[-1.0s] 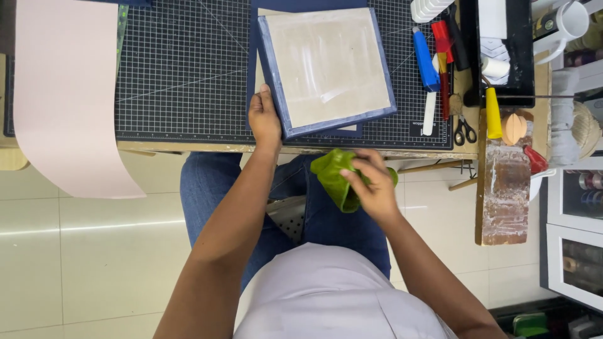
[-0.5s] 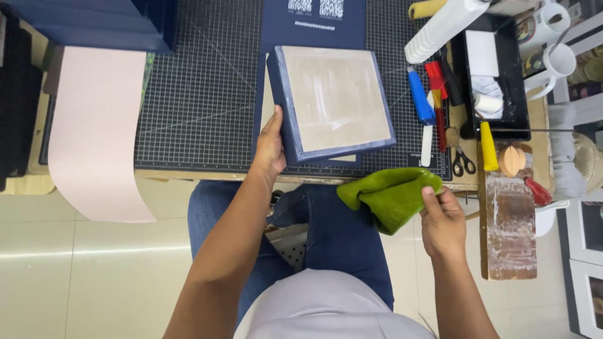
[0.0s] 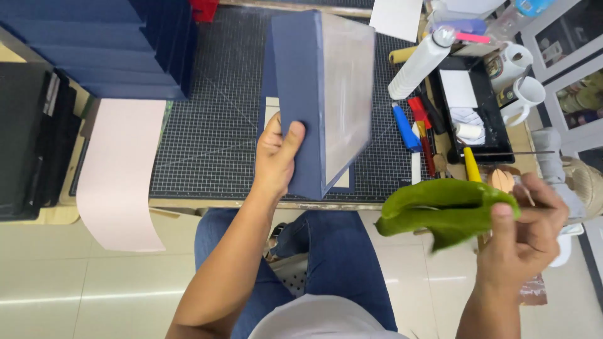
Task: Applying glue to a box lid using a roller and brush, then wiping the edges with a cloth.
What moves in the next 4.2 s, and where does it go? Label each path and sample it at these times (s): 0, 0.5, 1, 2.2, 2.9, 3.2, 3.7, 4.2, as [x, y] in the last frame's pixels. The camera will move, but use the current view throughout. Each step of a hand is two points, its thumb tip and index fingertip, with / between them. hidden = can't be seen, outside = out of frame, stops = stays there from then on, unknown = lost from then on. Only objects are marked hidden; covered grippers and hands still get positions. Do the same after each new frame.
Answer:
navy blue box lid: [322, 102] [333, 75] [326, 74] [299, 72] [321, 73] [323, 77] [316, 83] [294, 76]
green cloth: [448, 211] [456, 208] [465, 162] [359, 235] [496, 262] [489, 274] [495, 276] [484, 285]
left hand: [297, 126]/[303, 116] [340, 164]/[319, 171] [351, 165]/[322, 180] [321, 100]/[311, 114] [277, 97]/[282, 80] [267, 100]/[277, 81] [270, 104]/[280, 106] [352, 143]/[346, 126]
right hand: [503, 205]/[502, 214] [448, 150]/[454, 139] [443, 92]/[449, 77] [359, 211]/[354, 204] [520, 238]/[553, 248] [555, 250]/[567, 263] [596, 243]/[595, 253] [321, 212]/[350, 203]

